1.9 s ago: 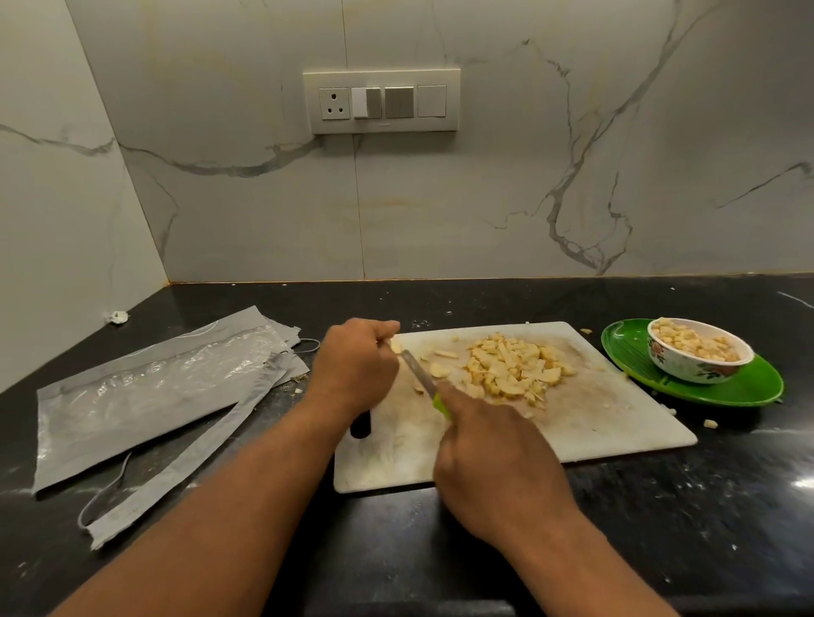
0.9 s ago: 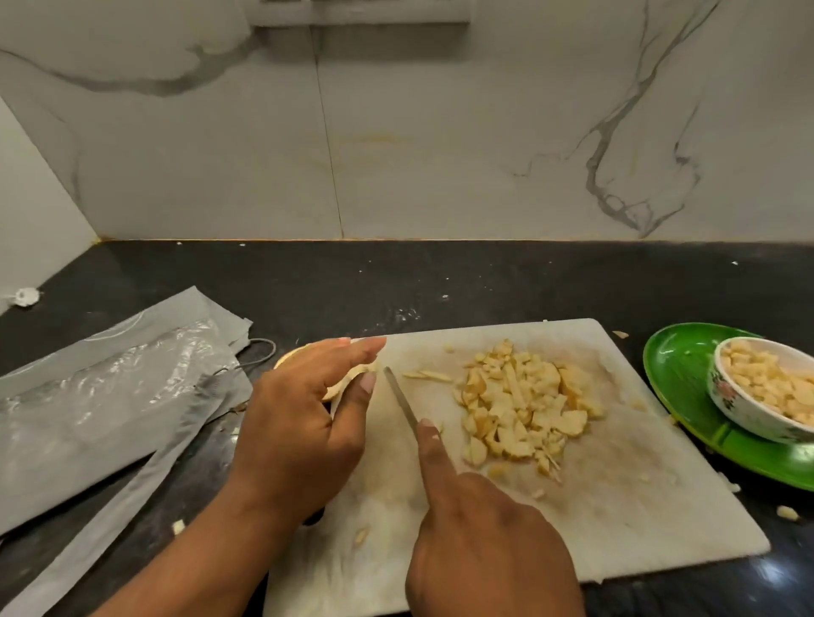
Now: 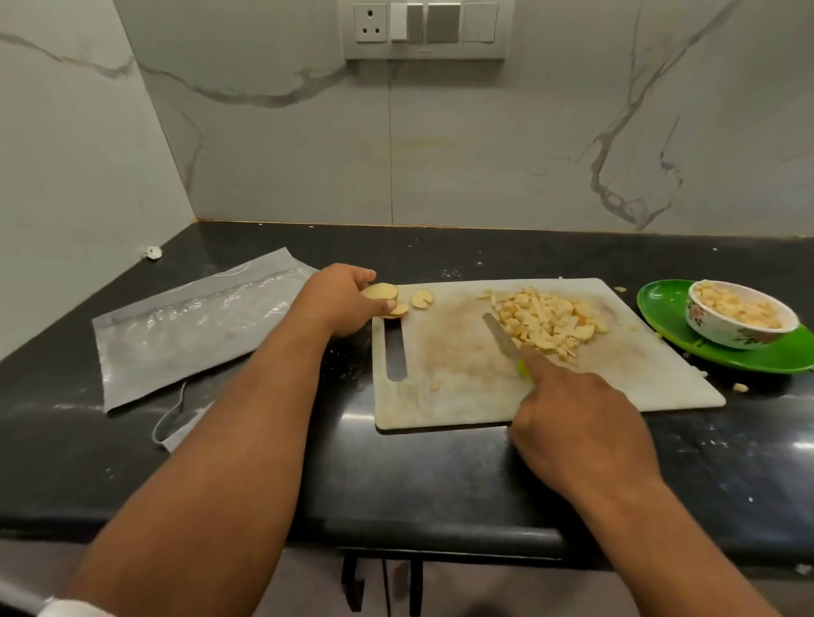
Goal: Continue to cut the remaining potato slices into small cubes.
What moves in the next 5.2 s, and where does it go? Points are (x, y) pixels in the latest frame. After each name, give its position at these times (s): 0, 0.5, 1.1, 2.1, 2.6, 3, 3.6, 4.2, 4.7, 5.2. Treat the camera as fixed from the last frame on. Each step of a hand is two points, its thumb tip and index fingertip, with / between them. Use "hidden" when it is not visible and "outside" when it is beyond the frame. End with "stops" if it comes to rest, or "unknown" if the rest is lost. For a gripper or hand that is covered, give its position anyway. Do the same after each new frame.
green-handled knife: (514, 354) (469, 345) (477, 343) (496, 332) (506, 326) (510, 355) (485, 323) (464, 332) (462, 336) (505, 323)
stack of potato slices: (379, 293) (380, 292) (384, 288) (467, 325) (470, 324) (468, 326) (464, 325) (461, 326) (465, 327) (468, 326)
left hand: (394, 299)/(372, 269) (387, 297)/(374, 281) (392, 297)/(375, 298) (466, 327)/(463, 321) (464, 327)/(460, 321) (465, 327)/(458, 321) (450, 322)/(455, 320) (450, 323)/(445, 321) (451, 328)/(447, 325) (462, 325)/(450, 318)
right hand: (543, 384)/(529, 321) (491, 370)/(482, 312) (501, 366)/(496, 314) (515, 351)/(501, 307) (525, 345)/(510, 303) (529, 366)/(511, 323) (501, 347)/(490, 299) (474, 358)/(467, 313) (472, 361)/(465, 317) (519, 347)/(517, 295)

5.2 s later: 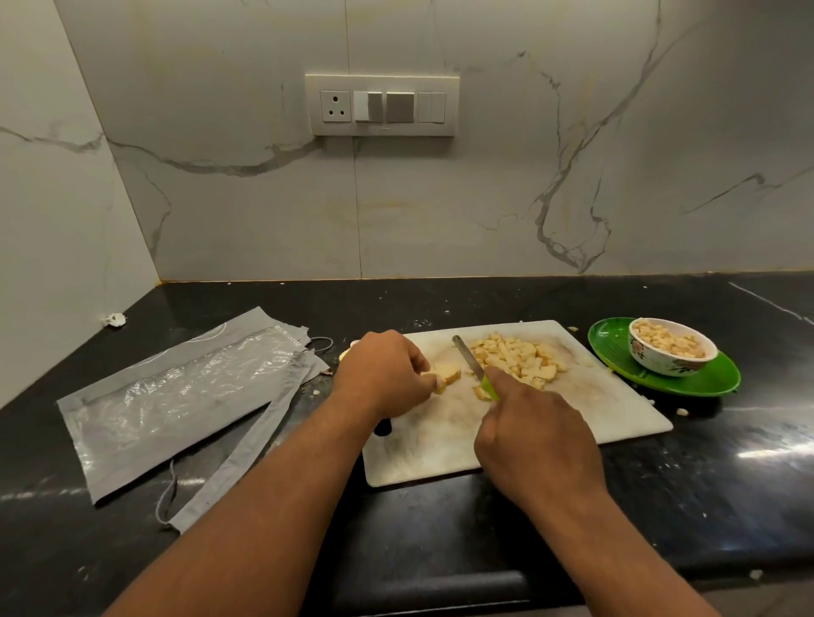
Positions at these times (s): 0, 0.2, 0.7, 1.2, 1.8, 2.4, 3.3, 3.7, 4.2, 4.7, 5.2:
green-handled knife: (480, 373) (490, 356) (490, 359) (469, 381) (473, 391) (474, 387) (469, 392) (471, 391) (475, 407) (461, 391) (458, 386)
stack of potato slices: (444, 375) (450, 371) (437, 377) (430, 383) (432, 379) (434, 386) (440, 383) stops
left hand: (439, 374)/(427, 368) (473, 380)/(456, 349) (443, 391)/(453, 393) (433, 396)/(418, 373) (458, 398)/(422, 344) (415, 379)/(419, 356) (424, 389)/(431, 361) (457, 396)/(447, 362) (450, 393)/(442, 380) (438, 390)/(438, 380) (439, 392)/(433, 383)
right hand: (494, 394)/(488, 346) (501, 385)/(498, 339) (498, 379)/(500, 339) (485, 398)/(472, 357) (488, 404)/(476, 363) (492, 415)/(483, 363) (490, 425)/(479, 366) (489, 417)/(477, 363) (493, 442)/(476, 381) (483, 427)/(465, 376) (477, 416)/(464, 360)

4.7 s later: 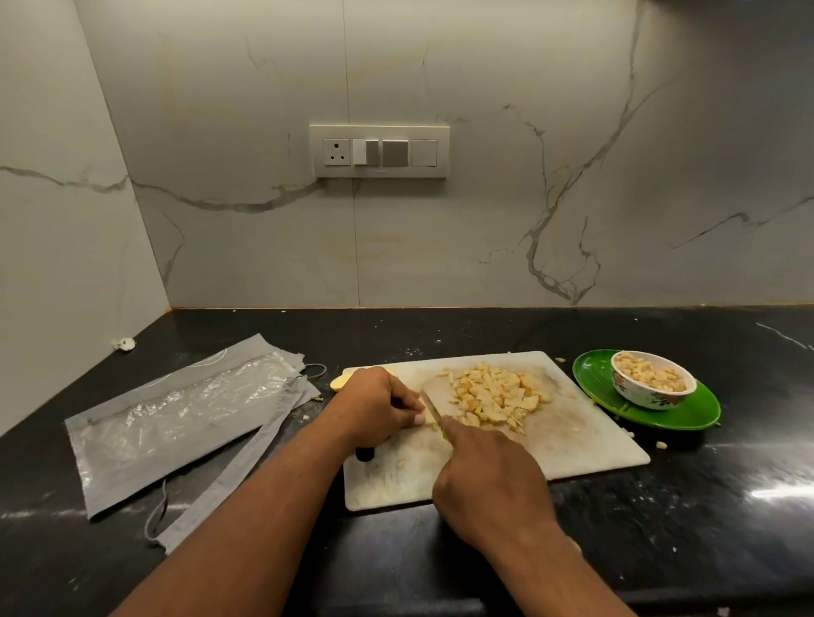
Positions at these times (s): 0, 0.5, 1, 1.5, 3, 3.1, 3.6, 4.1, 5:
green-handled knife: (438, 420) (435, 414) (441, 417) (439, 452) (458, 414) (455, 417) (469, 412) (454, 414) (450, 433)
round potato slice: (342, 382) (342, 382) (342, 382) (342, 382) (350, 376) (348, 376) (398, 374) (421, 410) (432, 415)
left hand: (422, 418)/(423, 408) (423, 420)/(416, 411) (416, 417)/(416, 410) (419, 413)/(414, 411) (363, 382)/(346, 364) (356, 381)/(344, 364) (395, 361)/(397, 357) (434, 423)/(422, 394) (429, 413)/(423, 400)
right hand: (456, 454)/(444, 405) (451, 444)/(443, 389) (455, 444)/(448, 390) (457, 487)/(449, 420) (482, 446)/(472, 395) (480, 445)/(468, 395) (493, 439)/(484, 391) (474, 437)/(464, 388) (468, 474)/(455, 410)

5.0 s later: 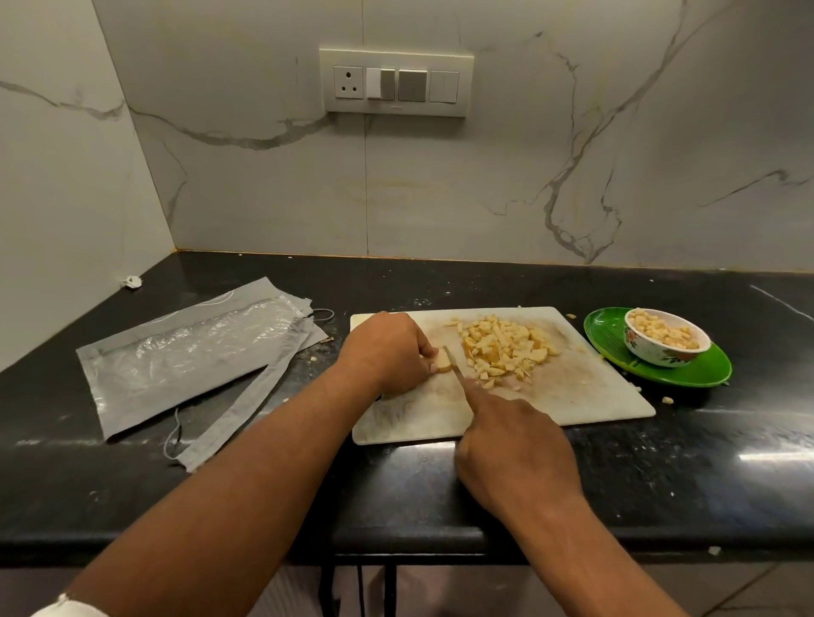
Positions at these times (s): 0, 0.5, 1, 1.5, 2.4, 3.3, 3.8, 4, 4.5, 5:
green-handled knife: (459, 377) (452, 371) (448, 366) (443, 363) (447, 366) (498, 353) (491, 360) (485, 370) (459, 372) (486, 391)
left hand: (436, 359)/(431, 347) (436, 357)/(431, 347) (437, 360)/(424, 353) (427, 359)/(426, 352) (429, 362)/(420, 356) (464, 354)/(451, 334) (445, 370)/(452, 340) (446, 381)/(433, 347) (442, 374)/(428, 351) (442, 373)/(428, 355)
right hand: (475, 416)/(465, 355) (466, 409)/(456, 354) (463, 405)/(454, 348) (456, 399)/(446, 350) (464, 398)/(459, 342) (511, 383)/(507, 336) (509, 384)/(502, 340) (501, 392)/(491, 347) (477, 400)/(461, 354) (501, 423)/(486, 362)

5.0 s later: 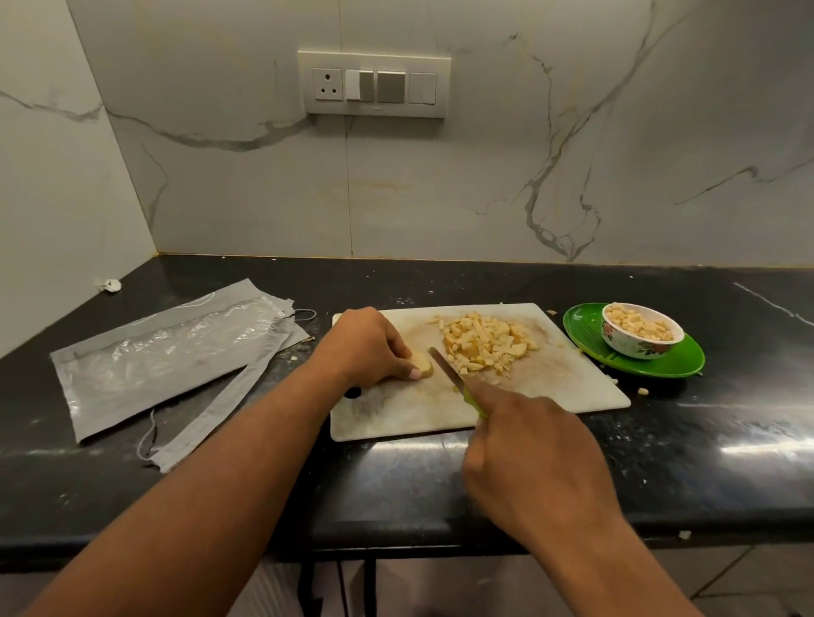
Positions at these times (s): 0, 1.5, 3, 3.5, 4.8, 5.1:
green-handled knife: (459, 383) (416, 371) (420, 378) (448, 370) (431, 370) (433, 369)
round potato slice: (420, 364) (418, 363) (419, 360) (447, 353) hidden hidden
round potato slice: hidden hidden hidden hidden (357, 312) (364, 340)
left hand: (422, 369)/(409, 352) (409, 368)/(403, 362) (391, 324)/(392, 326) (395, 313)/(394, 318) (362, 306)/(357, 305) (368, 316)/(370, 317)
right hand: (473, 413)/(460, 355) (431, 402)/(420, 350) (445, 410)/(427, 347) (476, 396)/(457, 348) (453, 385)/(440, 349) (454, 383)/(441, 348)

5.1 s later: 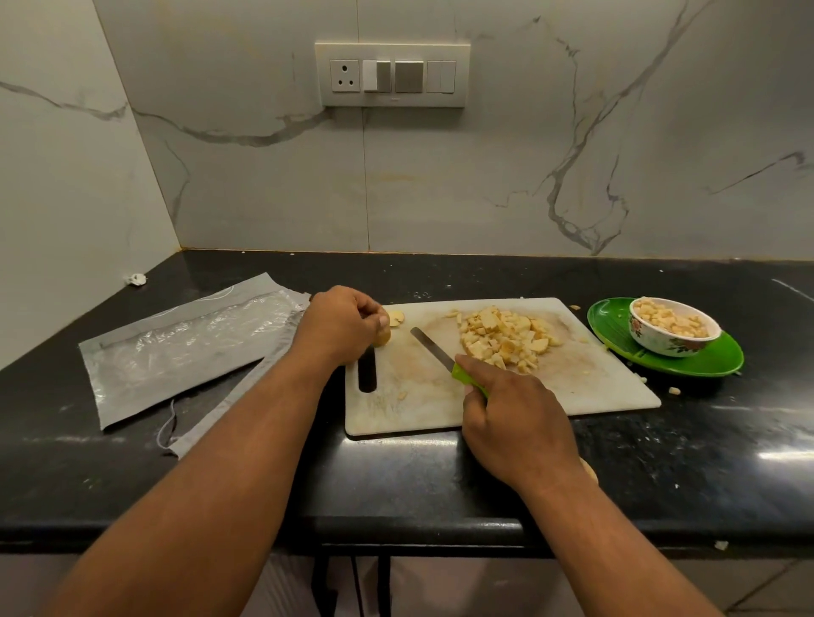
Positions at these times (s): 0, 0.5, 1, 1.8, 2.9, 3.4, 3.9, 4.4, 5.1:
green-handled knife: (450, 364) (460, 357) (455, 361) (448, 367) (438, 368) (435, 361) (482, 360) (486, 361) (470, 372)
round potato slice: (380, 333) (414, 318) (433, 354) (434, 355) (434, 353) (434, 353) (434, 353) (433, 351) (423, 353)
left hand: (384, 309)/(386, 310) (419, 319)/(415, 304) (432, 354)/(423, 349) (425, 351)/(417, 352) (421, 350)/(418, 351) (420, 351)/(414, 355) (424, 348)/(438, 339) (439, 357)/(454, 349) (427, 360)/(430, 341)
right hand: (472, 378)/(459, 342) (481, 372)/(469, 336) (473, 375)/(462, 336) (463, 391)/(449, 339) (453, 394)/(444, 341) (449, 387)/(443, 338) (495, 386)/(488, 340) (501, 387)/(494, 346) (488, 393)/(478, 352)

